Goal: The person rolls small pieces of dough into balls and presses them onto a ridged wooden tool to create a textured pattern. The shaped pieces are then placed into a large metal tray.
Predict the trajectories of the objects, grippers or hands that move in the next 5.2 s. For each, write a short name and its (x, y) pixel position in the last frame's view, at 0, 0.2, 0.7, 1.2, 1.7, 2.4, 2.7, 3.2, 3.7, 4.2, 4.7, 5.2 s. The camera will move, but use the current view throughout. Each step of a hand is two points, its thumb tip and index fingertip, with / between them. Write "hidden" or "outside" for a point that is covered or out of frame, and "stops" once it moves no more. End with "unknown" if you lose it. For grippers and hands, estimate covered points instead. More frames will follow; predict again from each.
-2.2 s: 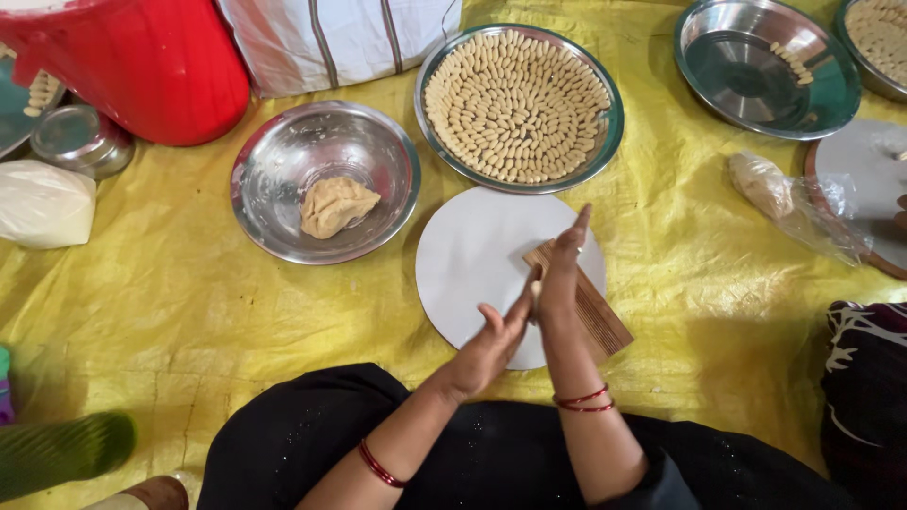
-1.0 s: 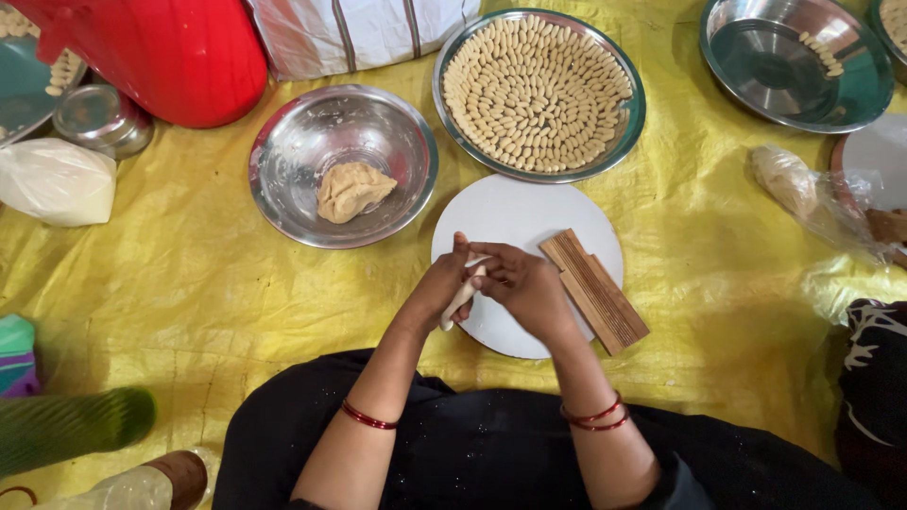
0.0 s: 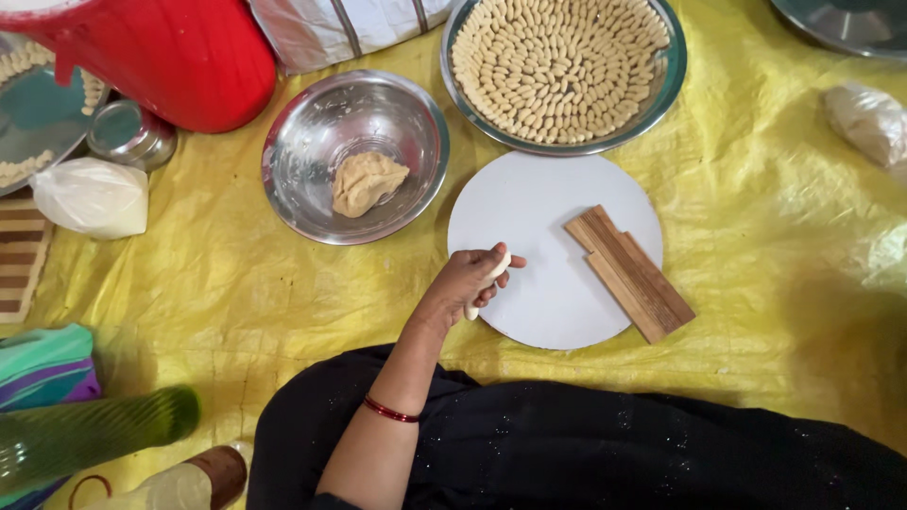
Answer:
rolled dough rope: (489, 282) (492, 280) (486, 277) (475, 275) (450, 301) (486, 333) (495, 336) (465, 327) (462, 308) (494, 298) (498, 308) (482, 303)
ridged wooden paddle: (629, 272) (629, 272) (629, 272) (621, 268) (589, 295) (589, 295) (589, 295) (593, 279) (559, 270) (531, 252) (545, 252) (545, 252)
left hand: (509, 244)/(524, 266) (508, 242)/(524, 264) (494, 237)/(513, 254) (499, 255)/(503, 259) (458, 261)/(466, 247) (492, 272)/(497, 251) (499, 277)/(507, 259) (463, 282)/(468, 267) (459, 270)/(461, 253) (502, 271)/(502, 248) (528, 265)/(536, 245) (524, 271)/(520, 294)
right hand: (593, 309)/(593, 280) (588, 314)/(588, 282) (611, 300)/(610, 245) (601, 300)/(627, 234) (509, 367)/(506, 363) (486, 394)/(476, 397) (484, 402)/(473, 399) (560, 306)/(604, 265) (597, 276)/(581, 251) (516, 308)/(554, 254) (538, 284)/(526, 254) (527, 282)/(526, 272)

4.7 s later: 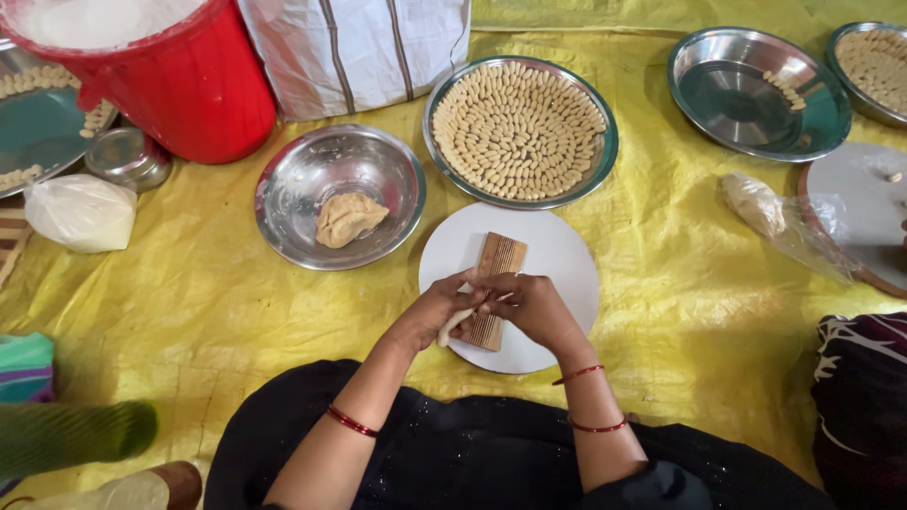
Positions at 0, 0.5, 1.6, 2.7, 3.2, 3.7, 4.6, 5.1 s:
rolled dough rope: (455, 322) (442, 319) (439, 285) (456, 282) (462, 310) stops
left hand: (480, 292)/(486, 279) (476, 298)/(473, 319) (448, 262)/(456, 280) (463, 292)/(451, 253) (554, 391)/(570, 360) outside/(739, 498) outside/(751, 450) outside/(690, 467)
right hand: (487, 306)/(478, 281) (478, 304)/(478, 295) (563, 265)/(559, 275) (518, 263)/(511, 255) (874, 236)/(872, 232) (673, 164)/(644, 165) (407, 389)/(425, 371) (797, 114)/(814, 123)

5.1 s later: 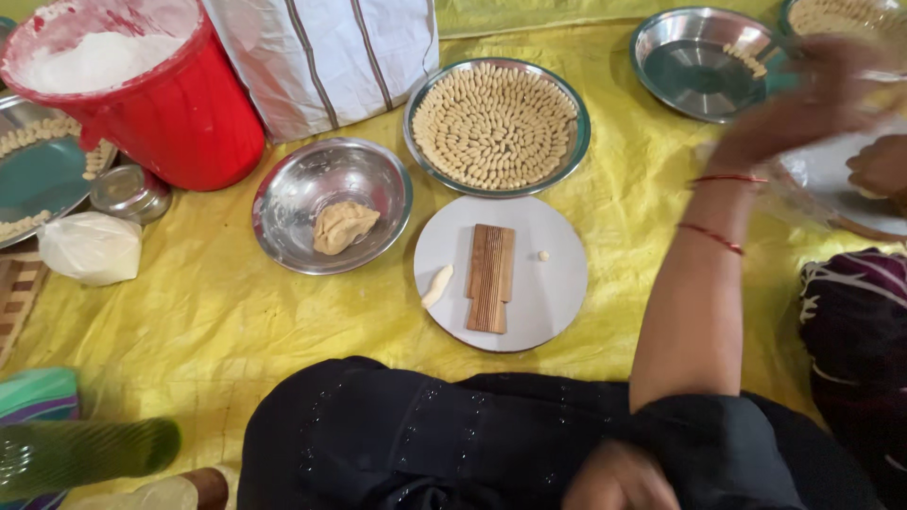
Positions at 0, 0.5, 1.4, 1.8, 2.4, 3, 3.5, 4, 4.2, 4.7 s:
rolled dough rope: (437, 286) (437, 286) (421, 274) (423, 285) (433, 296) (438, 299) (433, 297) (437, 289) stops
ridged wooden paddle: (490, 276) (490, 276) (490, 276) (468, 273) stops
small dough ball: hidden hidden hidden hidden hidden hidden hidden (529, 240) (522, 246) (491, 243)
left hand: (686, 443)/(650, 398) (668, 452)/(648, 413) (436, 270)/(432, 256) (431, 273)/(427, 272) (446, 264)/(456, 290) (456, 289)/(455, 312) (453, 287)/(444, 306) (440, 264)/(458, 278) (445, 272)/(451, 265) (451, 276)/(451, 264)

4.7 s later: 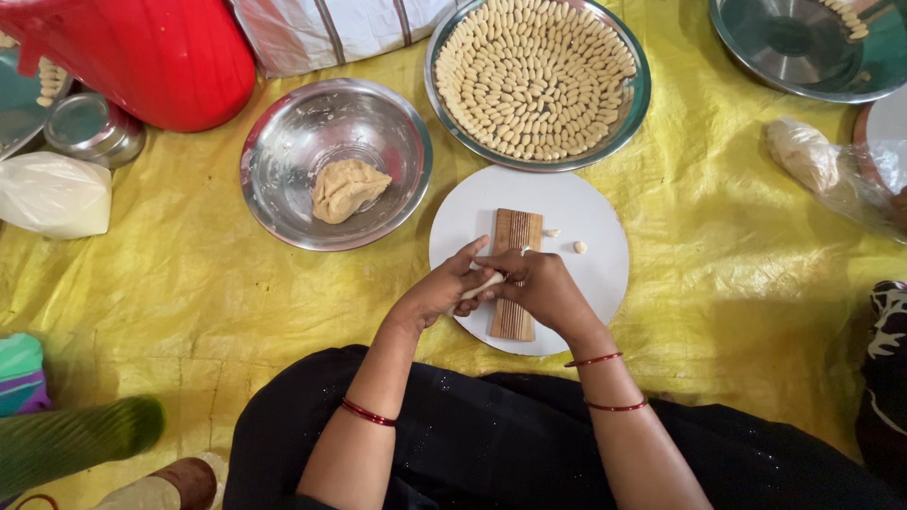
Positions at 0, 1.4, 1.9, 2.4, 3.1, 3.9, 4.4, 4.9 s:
rolled dough rope: (479, 288) (463, 271) (490, 265) hidden hidden (482, 271) (471, 287) (448, 245)
small dough ball: hidden (582, 230) (551, 180) stops
left hand: (493, 265)/(490, 245) (470, 243)/(488, 253) (494, 244)/(518, 235) (466, 251)/(494, 224) (493, 279)/(493, 231) (478, 232)/(504, 261) (496, 267)/(486, 295) (463, 234)/(459, 257)
right hand: (494, 291)/(486, 261) (591, 235)/(589, 234) (579, 207)/(565, 208) (469, 284)/(498, 226) (503, 246)/(521, 204) (491, 271)/(490, 255) (500, 279)/(495, 269) (617, 209)/(603, 221)

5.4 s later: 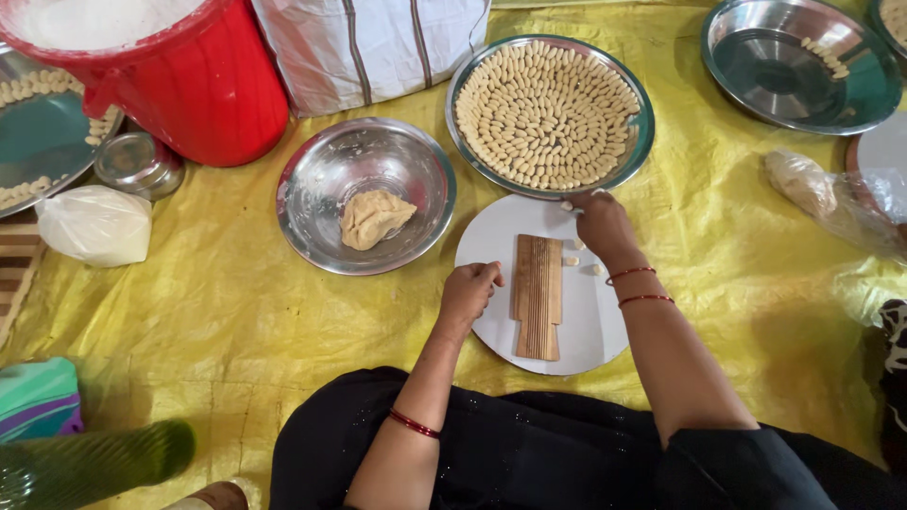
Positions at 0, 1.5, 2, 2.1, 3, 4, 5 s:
rolled dough rope: hidden (508, 309) (526, 299) (530, 293) hidden (510, 292) (512, 300)
small dough ball: (567, 205) (591, 259) hidden hidden hidden hidden hidden
left hand: (497, 265)/(497, 288) (508, 300)/(510, 275) (531, 278)/(539, 289) (532, 286)/(531, 305) (493, 258)/(483, 280) (511, 273)/(511, 267) (513, 288)/(501, 309)
right hand: (583, 216)/(571, 204) (575, 339)/(564, 311) (535, 300)/(536, 282) (537, 297)/(535, 281) (580, 264)/(565, 267) (527, 294)/(521, 270) (524, 300)/(524, 296)

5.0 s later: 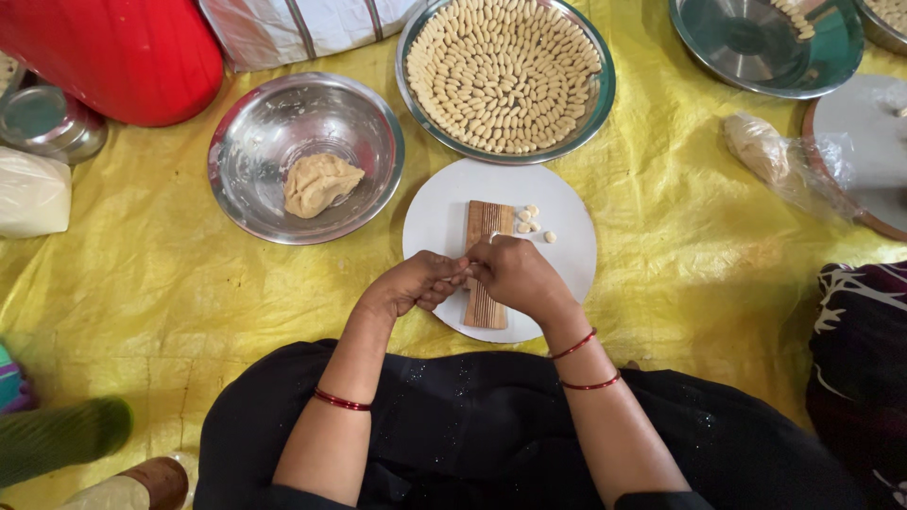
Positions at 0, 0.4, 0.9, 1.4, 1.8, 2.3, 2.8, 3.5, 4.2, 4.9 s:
rolled dough rope: (461, 272) (414, 243) (453, 259) (457, 272) (453, 283) (418, 238) (427, 247) (458, 270) (453, 282) (452, 257)
small dough ball: hidden hidden hidden hidden hidden hidden hidden hidden (474, 271) (545, 234)
left hand: (463, 258)/(451, 281) (406, 215)/(428, 238) (458, 241)/(458, 225) (466, 256)/(466, 281) (466, 267)/(454, 291) (423, 225)/(431, 247) (431, 229)/(442, 251) (461, 246)/(476, 250) (468, 262)/(462, 288) (458, 248)/(470, 243)
right hand: (471, 271)/(472, 268) (557, 217)/(544, 221) (495, 248)/(490, 231) (470, 264)/(467, 256) (466, 277)/(463, 270) (544, 227)/(541, 225) (546, 228)/(548, 222) (481, 265)/(474, 241) (470, 275)/(472, 264) (548, 231)/(551, 227)

